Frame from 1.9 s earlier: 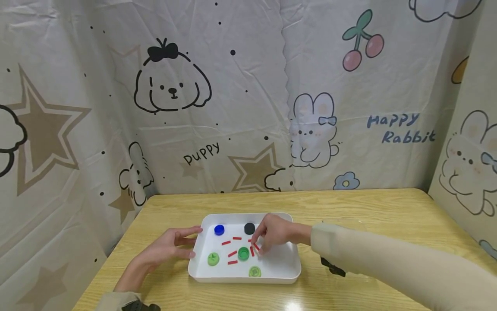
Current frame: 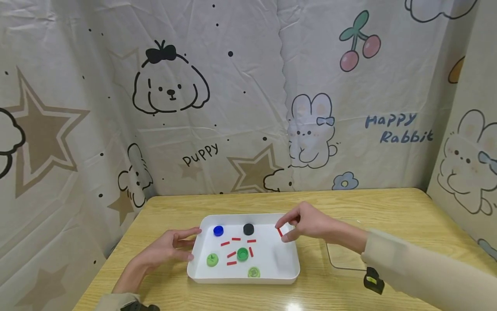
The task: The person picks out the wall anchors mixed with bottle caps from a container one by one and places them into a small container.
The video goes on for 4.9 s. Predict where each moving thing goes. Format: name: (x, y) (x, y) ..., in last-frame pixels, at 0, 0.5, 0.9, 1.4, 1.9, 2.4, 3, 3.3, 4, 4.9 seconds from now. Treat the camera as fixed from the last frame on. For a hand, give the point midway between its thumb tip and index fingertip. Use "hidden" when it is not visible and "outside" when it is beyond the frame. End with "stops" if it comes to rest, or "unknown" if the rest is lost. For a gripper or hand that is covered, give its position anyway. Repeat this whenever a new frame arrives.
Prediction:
red wall anchor: (280, 232) (293, 230) (308, 228) (324, 229) (336, 230) (336, 233) (335, 236) (335, 236) (333, 245) (333, 245)
right hand: (278, 232) (290, 230) (304, 228) (321, 228) (332, 230) (333, 232) (332, 235) (331, 235) (319, 230) (278, 235)

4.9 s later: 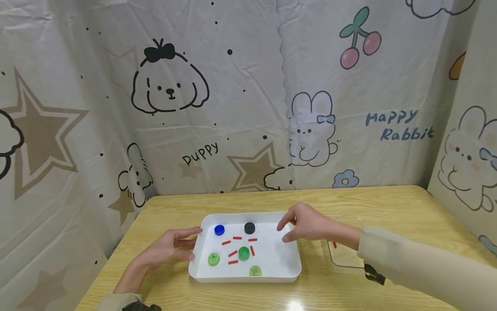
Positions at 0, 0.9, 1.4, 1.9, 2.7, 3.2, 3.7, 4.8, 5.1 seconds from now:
right hand: (279, 234) (259, 236) (257, 238) (258, 241) (255, 238) (255, 237) stops

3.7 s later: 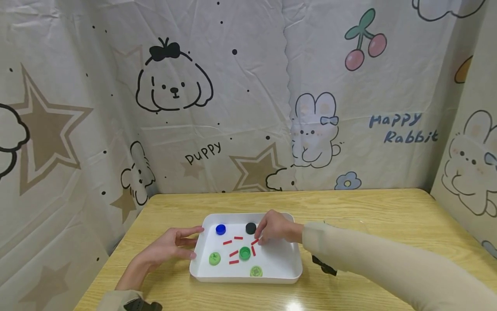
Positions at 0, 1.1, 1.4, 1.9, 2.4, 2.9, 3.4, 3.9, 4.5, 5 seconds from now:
red wall anchor: (255, 242) (255, 238) (255, 235) (256, 231) (266, 227) (280, 226) (300, 224) (318, 223) (342, 225) (349, 228)
right hand: (258, 238) (258, 236) (257, 234) (259, 230) (269, 227) (283, 225) (302, 224) (320, 224) (344, 225) (351, 228)

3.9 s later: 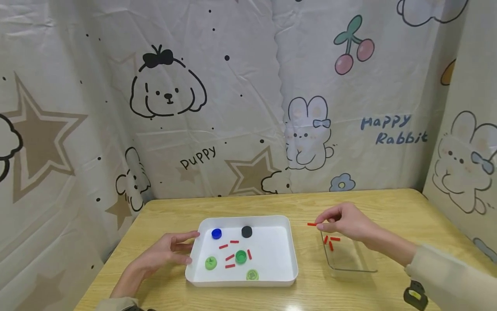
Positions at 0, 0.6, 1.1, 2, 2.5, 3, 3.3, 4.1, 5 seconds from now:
red wall anchor: (312, 225) (336, 226) (343, 229) (343, 231) (343, 232) (349, 242) hidden hidden hidden
right hand: (314, 225) (338, 226) (345, 228) (345, 230) (345, 228) (331, 229) (309, 231) (268, 234) (250, 251)

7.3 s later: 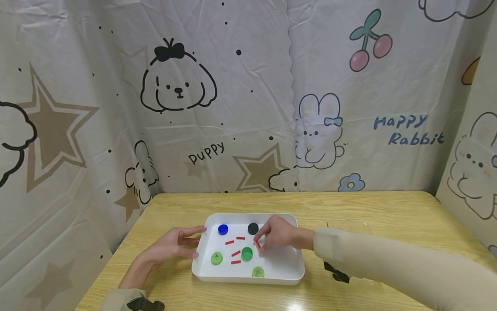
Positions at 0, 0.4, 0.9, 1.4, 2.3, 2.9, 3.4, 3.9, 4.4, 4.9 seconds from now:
red wall anchor: (259, 244) (258, 242) (257, 238) (262, 234) (276, 230) (300, 231) (319, 233) (339, 232) (349, 235) (356, 236)
right hand: (257, 244) (256, 242) (256, 237) (260, 233) (273, 230) (296, 228) (314, 229) (334, 230) (345, 231) (351, 233)

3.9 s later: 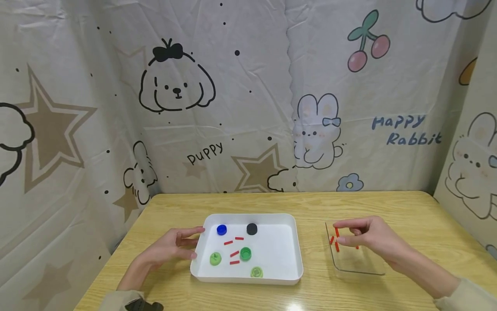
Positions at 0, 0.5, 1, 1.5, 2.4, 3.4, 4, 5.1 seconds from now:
red wall anchor: (337, 232) (348, 235) (354, 236) (355, 236) (349, 243) hidden hidden hidden
right hand: (332, 230) (343, 231) (349, 233) (350, 233) (346, 229) (282, 230) (257, 230) (242, 235)

